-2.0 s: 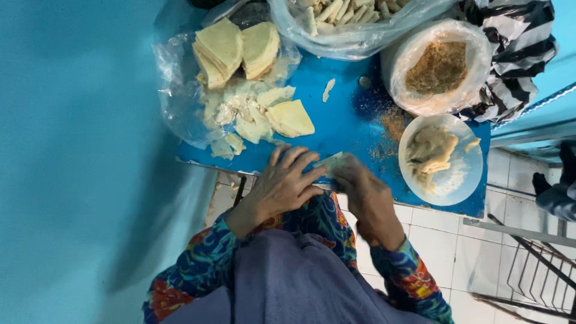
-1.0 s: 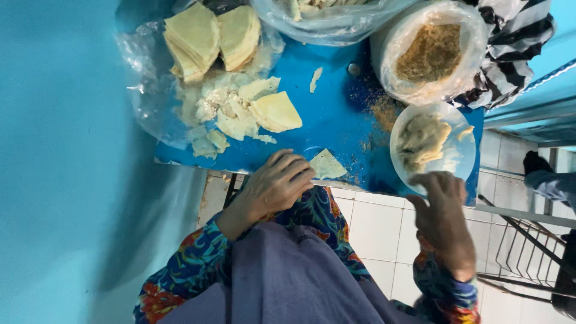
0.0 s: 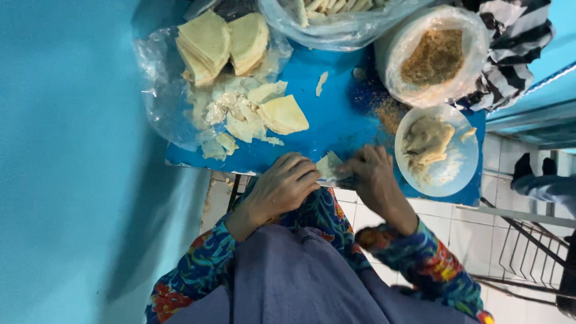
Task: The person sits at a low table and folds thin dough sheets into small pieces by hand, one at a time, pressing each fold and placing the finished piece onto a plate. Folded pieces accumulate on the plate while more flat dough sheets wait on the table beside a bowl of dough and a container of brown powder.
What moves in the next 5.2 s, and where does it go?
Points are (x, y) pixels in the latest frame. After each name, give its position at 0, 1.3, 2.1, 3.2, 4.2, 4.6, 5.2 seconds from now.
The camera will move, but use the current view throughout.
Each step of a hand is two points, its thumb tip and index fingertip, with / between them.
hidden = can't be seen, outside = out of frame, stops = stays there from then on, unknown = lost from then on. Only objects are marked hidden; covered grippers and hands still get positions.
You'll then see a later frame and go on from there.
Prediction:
left hand: (319, 187)/(318, 176) (319, 186)/(318, 174) (314, 169)/(310, 166) (315, 178)/(324, 169) (310, 181)/(327, 169) stops
right hand: (344, 180)/(339, 169) (424, 25)/outside (331, 176)/(330, 166) (350, 169)/(351, 150) (350, 168)/(352, 145) (355, 166)/(358, 140) (352, 171)/(353, 146)

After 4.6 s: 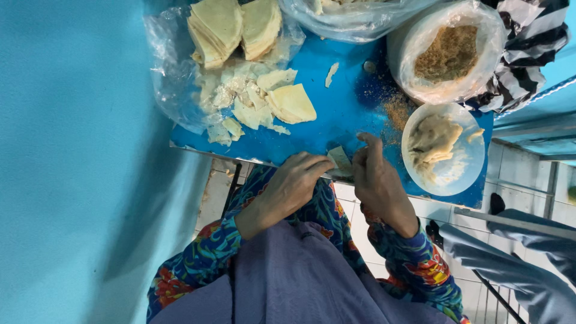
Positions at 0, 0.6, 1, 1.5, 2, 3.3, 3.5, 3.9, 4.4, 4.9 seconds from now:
thin triangular dough sheet: (339, 161) (339, 160) (339, 160) (337, 155) (337, 151) (334, 156) (334, 158) (335, 149) hidden hidden
thin triangular dough sheet: hidden hidden hidden hidden hidden hidden hidden hidden (293, 105) (342, 98)
left hand: (312, 175)/(330, 164) (313, 175)/(330, 164) (314, 173)/(330, 163) (324, 174)/(332, 166) (323, 161)/(335, 151) (317, 171)/(319, 164) (320, 176)/(317, 164) (316, 147)/(308, 117) (283, 133)/(282, 112) (285, 129)/(284, 108)
right hand: (358, 162)/(362, 137) (355, 167)/(357, 142) (355, 169)/(365, 136) (347, 171)/(351, 137) (341, 161)/(346, 127) (345, 168)/(344, 147) (346, 174)/(344, 155) (349, 162)/(349, 126) (301, 114)/(303, 74) (366, 110)/(379, 93)

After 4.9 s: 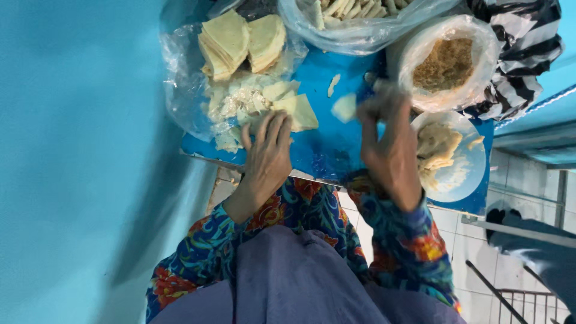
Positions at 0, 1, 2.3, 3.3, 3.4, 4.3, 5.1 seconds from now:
thin triangular dough sheet: (345, 107) (333, 175) (329, 175) (332, 171) (333, 172) (331, 171) (330, 169)
left hand: (290, 137)/(288, 117) (314, 187)/(318, 181) (318, 186)/(319, 182) (314, 181)/(314, 177) (315, 183)/(315, 177) (323, 182)/(318, 179) (319, 187)/(325, 181)
right hand: (368, 118)/(381, 102) (417, 198)/(422, 186) (346, 181)/(321, 162) (415, 61)/(437, 43) (411, 62)/(434, 43) (347, 190)/(344, 176) (346, 186)/(340, 173)

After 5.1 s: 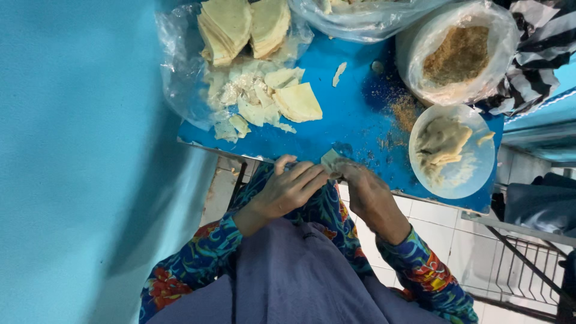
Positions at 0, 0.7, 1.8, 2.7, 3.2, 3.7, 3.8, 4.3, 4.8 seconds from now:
thin triangular dough sheet: (331, 162) (331, 156) (333, 151) (332, 144) hidden hidden hidden hidden hidden
thin triangular dough sheet: hidden hidden hidden hidden (293, 103) (356, 81) (347, 119) (337, 162) (334, 164)
left hand: (320, 180)/(326, 173) (320, 174)/(326, 163) (321, 164)/(324, 158) (298, 123)/(292, 97) (281, 118)/(287, 102) (284, 125)/(297, 106) (284, 125)/(296, 109) (323, 181)/(326, 173) (319, 181)/(319, 171)
right hand: (347, 179)/(342, 166) (338, 173)/(337, 146) (343, 166)/(340, 139) (343, 151)/(344, 117) (309, 114)/(305, 72) (371, 94)/(383, 69) (363, 137)/(363, 126) (424, 195)/(433, 168) (439, 199)/(446, 191)

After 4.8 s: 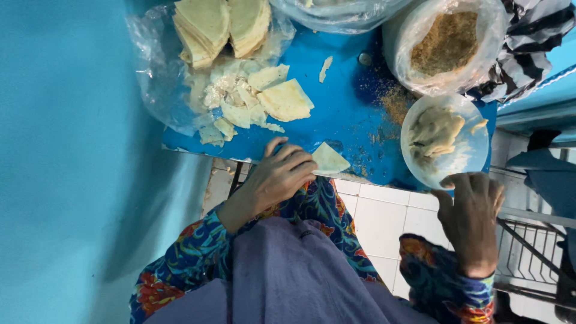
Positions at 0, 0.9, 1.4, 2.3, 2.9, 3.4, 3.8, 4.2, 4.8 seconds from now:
thin triangular dough sheet: (328, 160) (332, 156) (333, 156) (329, 158) (331, 157) (328, 150) stops
left hand: (314, 178)/(314, 168) (315, 174)/(317, 166) (317, 174)/(318, 161) (315, 162)/(311, 160) (318, 172)/(326, 159) (319, 172)/(326, 162) (321, 166)/(325, 155) (319, 159)/(325, 155) (316, 164)/(321, 156)
right hand: (436, 190)/(442, 181) (430, 115)/(412, 101) (427, 30)/(440, 14) (353, 161)/(355, 154) (351, 160)/(352, 148) (335, 182)/(336, 158) (334, 156)/(330, 131) (336, 157)/(331, 139) (338, 160)/(339, 142)

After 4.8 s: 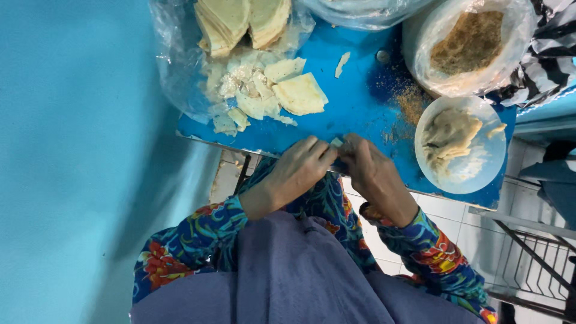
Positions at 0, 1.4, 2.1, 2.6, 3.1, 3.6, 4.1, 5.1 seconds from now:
thin triangular dough sheet: hidden (297, 94) (324, 76) (339, 151) (338, 155) (341, 155) (341, 153) (340, 150)
left hand: (325, 161)/(331, 153) (297, 124)/(294, 100) (292, 121)/(295, 99) (326, 173)/(324, 163) (318, 172)/(320, 164) (322, 174)/(325, 164) (324, 173)/(326, 162) (320, 169)/(320, 155)
right hand: (348, 158)/(350, 140) (316, 109)/(310, 71) (329, 72)/(341, 42) (360, 170)/(358, 152) (432, 192)/(427, 164) (376, 176)/(372, 162) (363, 159)/(351, 135) (454, 20)/outside

